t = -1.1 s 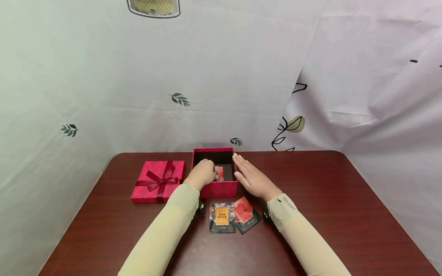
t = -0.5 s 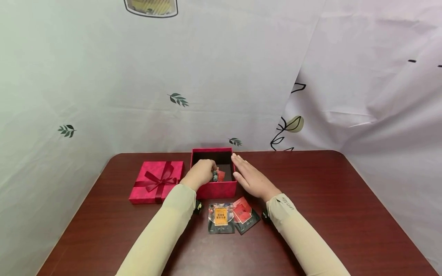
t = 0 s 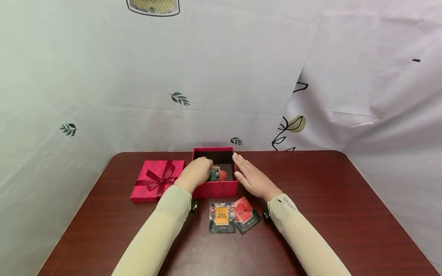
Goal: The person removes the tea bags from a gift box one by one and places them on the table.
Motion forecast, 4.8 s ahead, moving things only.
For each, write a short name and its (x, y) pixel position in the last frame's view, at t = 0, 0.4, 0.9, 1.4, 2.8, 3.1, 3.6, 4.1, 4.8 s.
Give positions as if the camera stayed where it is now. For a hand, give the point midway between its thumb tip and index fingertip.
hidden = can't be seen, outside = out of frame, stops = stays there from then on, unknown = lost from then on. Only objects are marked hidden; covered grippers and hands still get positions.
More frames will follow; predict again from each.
green-label tea bag: (214, 174) (218, 173) (216, 170) (212, 163) (203, 202) (200, 208) (196, 216) stops
left hand: (208, 172) (213, 168) (210, 165) (201, 154) (196, 190) (192, 197) (190, 205) stops

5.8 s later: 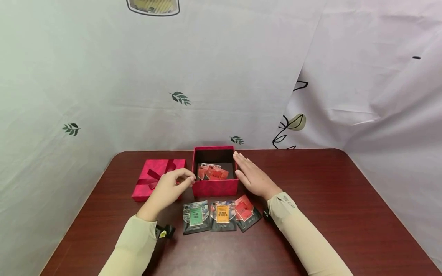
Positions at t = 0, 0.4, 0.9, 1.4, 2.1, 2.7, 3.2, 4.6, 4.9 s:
red-label tea bag: (218, 174) (218, 174) (218, 174) (218, 174) (221, 174) (222, 172) (222, 170) (214, 159) (210, 161)
left hand: (191, 182) (198, 171) (209, 167) (210, 170) (211, 175) (211, 169) (212, 167) (200, 157) (196, 160)

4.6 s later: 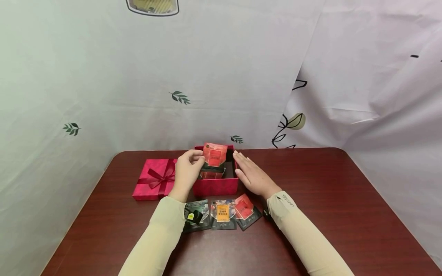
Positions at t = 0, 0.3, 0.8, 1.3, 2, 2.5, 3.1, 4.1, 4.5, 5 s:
red-label tea bag: (214, 158) (210, 160) (213, 174) (204, 191) (178, 207) (170, 215) (169, 216) (169, 211) stops
left hand: (200, 156) (196, 159) (196, 177) (189, 193) (165, 205) (155, 216) (152, 219) (166, 192) (187, 176) (207, 166)

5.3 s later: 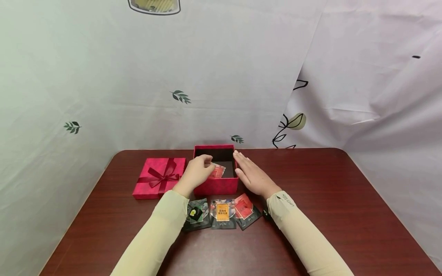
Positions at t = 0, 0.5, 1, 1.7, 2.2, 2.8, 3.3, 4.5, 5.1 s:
red-label tea bag: (217, 172) (217, 172) (219, 172) (222, 173) (224, 174) (223, 172) (223, 170) (219, 162) (210, 159)
left hand: (209, 162) (209, 169) (210, 172) (211, 172) (214, 172) (214, 168) (213, 164) (207, 156) (196, 155)

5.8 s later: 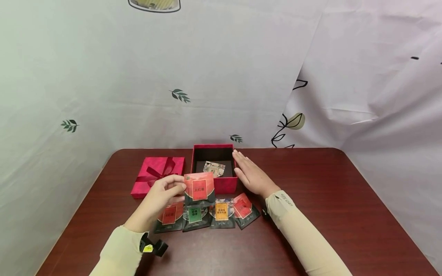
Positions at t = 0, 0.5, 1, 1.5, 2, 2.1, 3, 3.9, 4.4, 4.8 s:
red-label tea bag: (200, 189) (190, 211) (189, 226) (186, 233) (183, 239) (181, 242) stops
left hand: (182, 187) (174, 206) (174, 219) (172, 226) (167, 234) (166, 235) (165, 228) (188, 177) (206, 162) (211, 159)

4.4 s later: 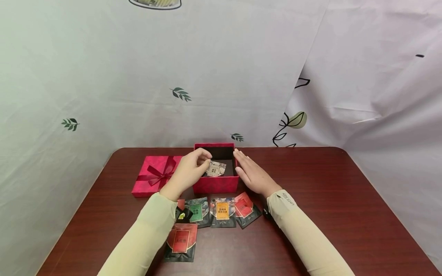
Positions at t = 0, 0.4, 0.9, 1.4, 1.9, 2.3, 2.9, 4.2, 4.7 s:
beige-label tea bag: (215, 169) (215, 169) (215, 169) (219, 169) (222, 169) (223, 169) (223, 168) (224, 161) (216, 160)
left hand: (207, 161) (212, 158) (212, 164) (213, 174) (215, 172) (214, 164) (214, 164) (213, 159) (203, 157)

